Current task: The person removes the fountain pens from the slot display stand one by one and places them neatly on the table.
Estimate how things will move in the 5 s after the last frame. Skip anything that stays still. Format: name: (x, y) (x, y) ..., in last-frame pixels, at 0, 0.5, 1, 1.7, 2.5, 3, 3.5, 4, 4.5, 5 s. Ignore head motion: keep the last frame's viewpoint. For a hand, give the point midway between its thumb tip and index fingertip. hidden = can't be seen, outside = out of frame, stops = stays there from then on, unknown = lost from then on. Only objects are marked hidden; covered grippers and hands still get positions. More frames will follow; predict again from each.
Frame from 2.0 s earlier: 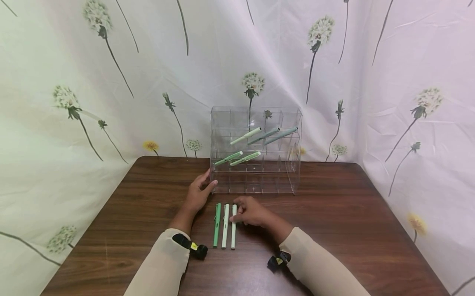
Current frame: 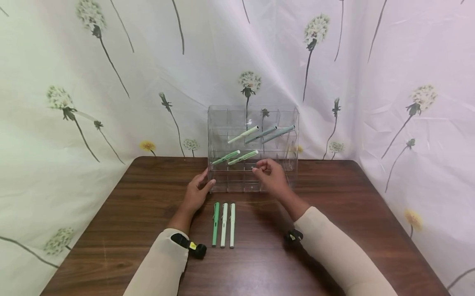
light green fountain pen: (243, 157) (243, 157) (243, 157) (243, 157) (250, 154) (257, 160) (254, 185) (253, 201) (248, 214) (243, 219)
right hand: (245, 168) (247, 157) (242, 154) (239, 155) (246, 152) (254, 159) (251, 173) (247, 182) (239, 196) (233, 201)

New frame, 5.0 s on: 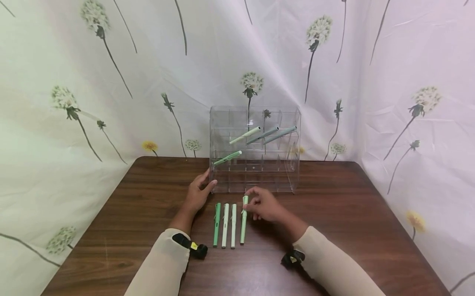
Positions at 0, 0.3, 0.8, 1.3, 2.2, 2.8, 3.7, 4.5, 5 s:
light green fountain pen: (244, 220) (242, 222) (241, 225) stops
right hand: (234, 202) (232, 205) (230, 208) (230, 211) (230, 209) (231, 207) (233, 188) (233, 161) (228, 155)

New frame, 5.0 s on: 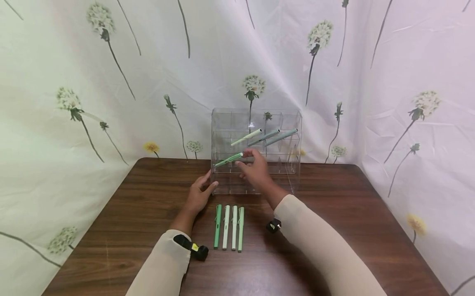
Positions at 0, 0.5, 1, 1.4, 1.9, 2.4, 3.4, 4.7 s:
medium green fountain pen: (229, 160) (229, 160) (229, 160) (229, 160) (230, 159) (234, 157) (247, 170) (254, 211)
right hand: (230, 157) (224, 158) (221, 159) (221, 159) (223, 158) (227, 156) (241, 170) (244, 193)

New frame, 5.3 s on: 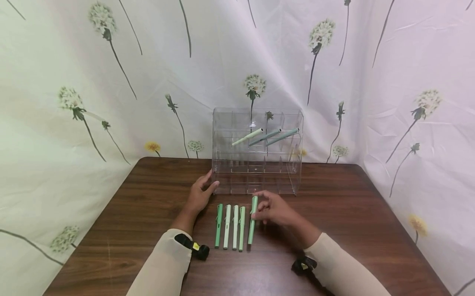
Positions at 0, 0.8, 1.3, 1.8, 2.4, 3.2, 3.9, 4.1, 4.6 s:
right hand: (243, 206) (240, 213) (238, 214) (237, 214) (238, 212) (243, 209) (254, 192) (256, 184) (272, 158)

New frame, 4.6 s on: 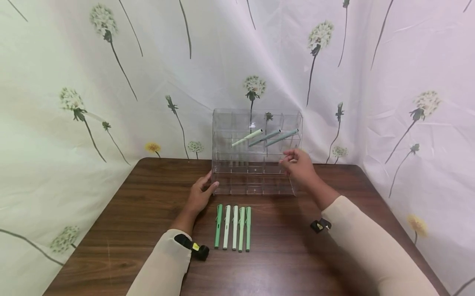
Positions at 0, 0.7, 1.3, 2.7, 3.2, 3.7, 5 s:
gray-blue fountain pen: (282, 138) (282, 138) (282, 138) (282, 138) (282, 138) (284, 135) (298, 150)
right hand: (272, 158) (285, 138) (284, 130) (277, 133) (277, 134) (281, 132) (292, 146)

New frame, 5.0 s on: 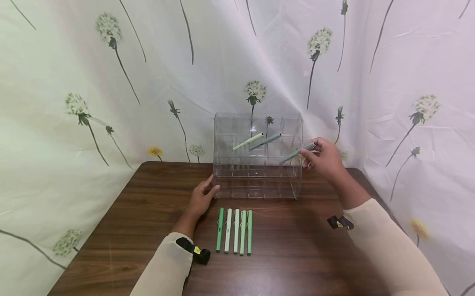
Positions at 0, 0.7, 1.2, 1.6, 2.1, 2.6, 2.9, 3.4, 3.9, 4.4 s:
gray-blue fountain pen: (298, 153) (287, 183) (283, 199) (273, 213) (265, 221) (261, 223) (260, 223) (259, 229) stops
right hand: (292, 150) (280, 166) (272, 180) (262, 196) (255, 203) (251, 206) (250, 206) (248, 213) stops

